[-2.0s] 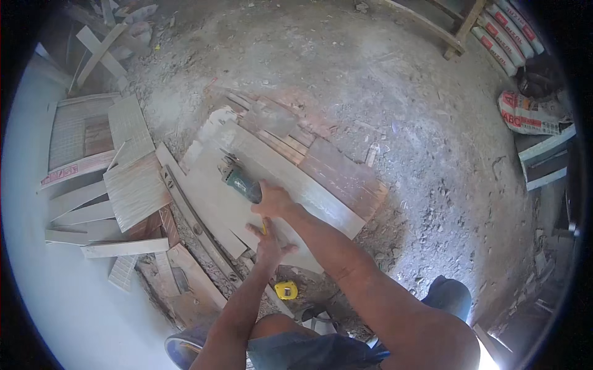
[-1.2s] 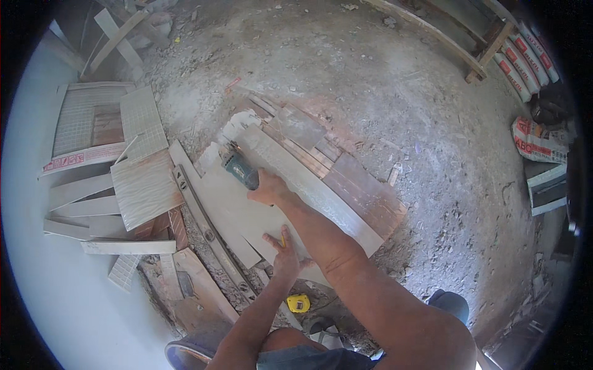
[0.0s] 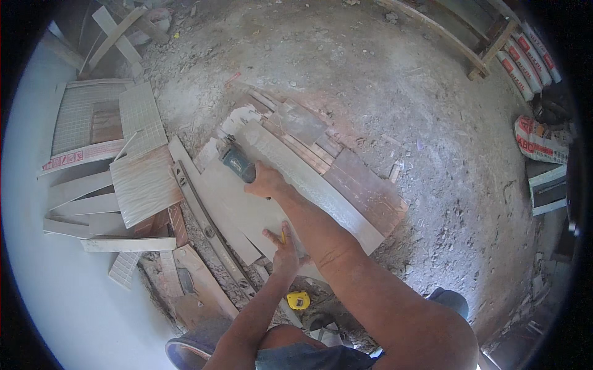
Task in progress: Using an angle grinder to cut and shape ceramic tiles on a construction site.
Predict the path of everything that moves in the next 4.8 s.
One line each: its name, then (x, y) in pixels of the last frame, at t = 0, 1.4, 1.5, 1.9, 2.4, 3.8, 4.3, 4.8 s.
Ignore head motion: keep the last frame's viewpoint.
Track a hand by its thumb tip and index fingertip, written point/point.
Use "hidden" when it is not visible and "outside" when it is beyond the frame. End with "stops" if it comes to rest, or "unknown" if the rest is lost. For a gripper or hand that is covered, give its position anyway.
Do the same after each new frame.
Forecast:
teal angle grinder: (237, 161) (238, 161) (236, 161) (236, 160) (232, 159) (243, 168) (244, 169) (246, 173)
right hand: (249, 188)/(260, 167) (249, 188)/(259, 166) (248, 187)/(258, 165) (247, 186)/(257, 164) (244, 183)/(254, 164) (256, 195)/(266, 174) (256, 195)/(266, 173) (260, 200)/(269, 179)

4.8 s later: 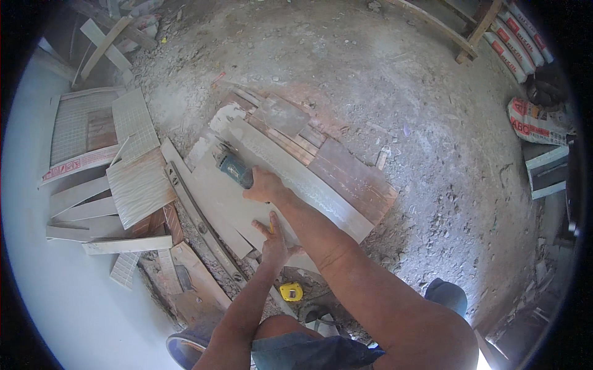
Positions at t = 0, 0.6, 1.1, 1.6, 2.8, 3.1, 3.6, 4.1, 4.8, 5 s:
teal angle grinder: (234, 168) (236, 170) (238, 172) hidden (242, 176) (243, 176) (249, 183) (249, 183) (255, 187) (255, 189)

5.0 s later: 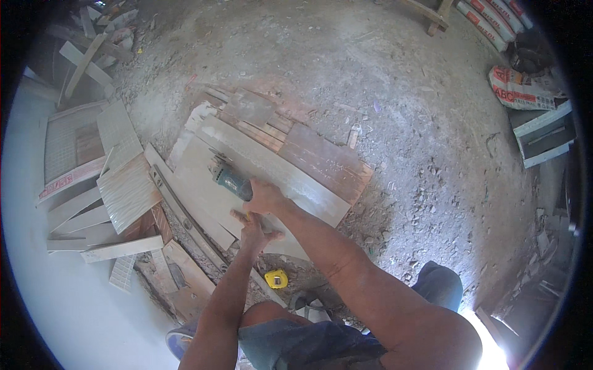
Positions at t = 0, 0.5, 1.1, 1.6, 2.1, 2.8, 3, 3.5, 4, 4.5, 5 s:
teal angle grinder: (232, 180) (231, 180) (237, 184) (241, 186) (241, 187) (247, 193) (247, 192) (251, 195) (253, 198) (255, 199) (262, 206)
right hand: (247, 206)/(255, 181) (247, 205)/(254, 181) (251, 209)/(260, 185) (256, 212)/(265, 187) (255, 214)/(263, 190) (263, 219)/(268, 194) (262, 218)/(268, 193) (266, 221)/(272, 197) (269, 225)/(275, 198) (270, 225)/(277, 201) (277, 231)/(284, 206)

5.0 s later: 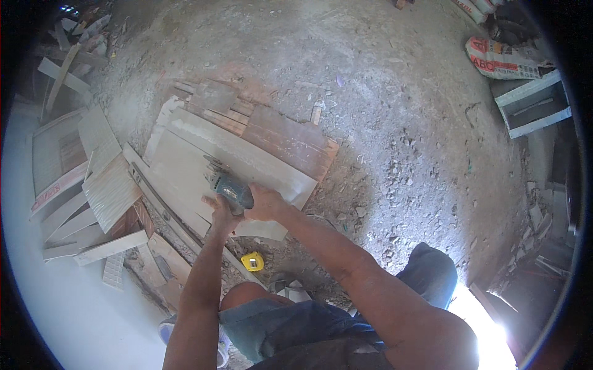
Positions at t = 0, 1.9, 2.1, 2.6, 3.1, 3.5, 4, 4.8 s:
teal angle grinder: (232, 190) (255, 201) (261, 206) (258, 206) (266, 208) (269, 209) (276, 216) (288, 223)
left hand: (246, 215)/(213, 190) (247, 213)/(210, 183) (248, 214)/(210, 184) (253, 220)/(222, 195) (262, 218)/(224, 192) stops
right hand: (248, 213)/(254, 188) (272, 226)/(276, 199) (279, 230)/(282, 203) (277, 231)/(280, 207) (285, 234)/(288, 210) (287, 235)/(290, 211) (292, 242)/(297, 216) (304, 248)/(308, 222)

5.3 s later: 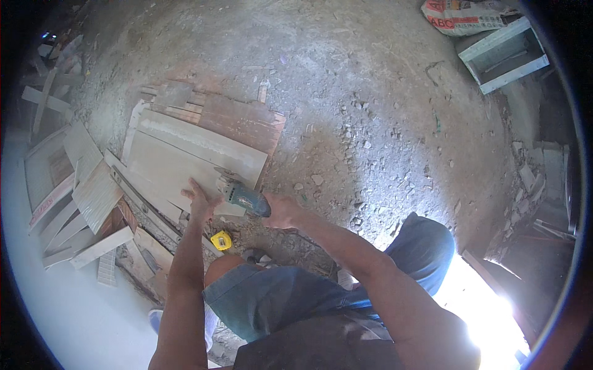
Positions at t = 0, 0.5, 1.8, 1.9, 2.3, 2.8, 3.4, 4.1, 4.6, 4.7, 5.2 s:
teal angle grinder: (246, 198) (258, 204) (332, 161) (337, 161) (337, 153) (325, 159) (317, 157) (313, 161) (308, 153) (299, 157) (283, 169)
yellow pencil: hidden hidden (238, 140) (243, 136) (222, 160) (183, 212) (188, 261) stops
long beige tile strip: (199, 142) (199, 142) (201, 137) (204, 133) (188, 149) (188, 168) (188, 168) (182, 171) (165, 211) (172, 223) (151, 231)
left hand: (223, 198)/(187, 179) (225, 199)/(188, 183) (233, 145)/(237, 132) (239, 141)/(243, 132) (218, 165)/(219, 155) (195, 210)/(192, 210) (194, 224)/(181, 226) (241, 186)/(202, 187) (188, 250)/(194, 231) (177, 266)/(187, 248) (167, 300)/(164, 279)
right hand: (265, 221)/(268, 199) (275, 228)/(277, 201) (334, 194)/(339, 179) (336, 195)/(343, 179) (339, 187)/(342, 174) (330, 191)/(334, 179) (325, 188)/(328, 179) (318, 198)/(326, 176) (316, 187)/(318, 170) (308, 190)/(309, 171) (296, 201)/(296, 185)

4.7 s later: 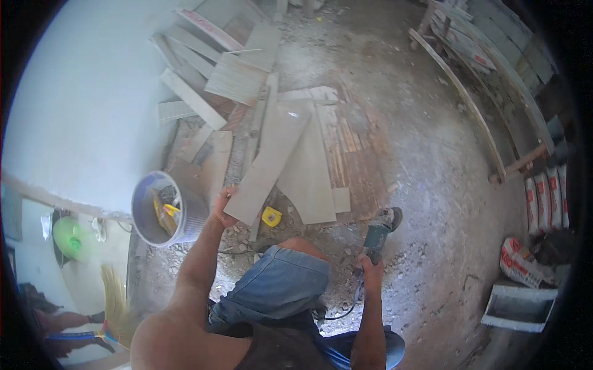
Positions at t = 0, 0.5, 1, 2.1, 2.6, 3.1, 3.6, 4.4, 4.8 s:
teal angle grinder: (377, 238) (367, 232) (381, 234) (372, 233) (372, 239) (364, 214) (320, 127) (312, 108) (312, 108)
long beige tile strip: (268, 166) (248, 150) (255, 121) (312, 159) (314, 164) (310, 156) stops
left hand: (232, 186)/(251, 188) (190, 187)/(207, 177) (186, 93)/(185, 97) (323, 238)/(329, 211) (313, 237)/(333, 213) (315, 176)/(311, 146) (307, 189)/(310, 155) (305, 187)/(309, 157) unknown
right hand: (361, 257)/(369, 250) (353, 254)/(358, 248) (363, 253)/(368, 249) (355, 252)/(362, 250) (356, 258)/(363, 255) (348, 233)/(359, 231) (313, 143)/(327, 141) (306, 123)/(321, 121) (307, 124)/(322, 122)

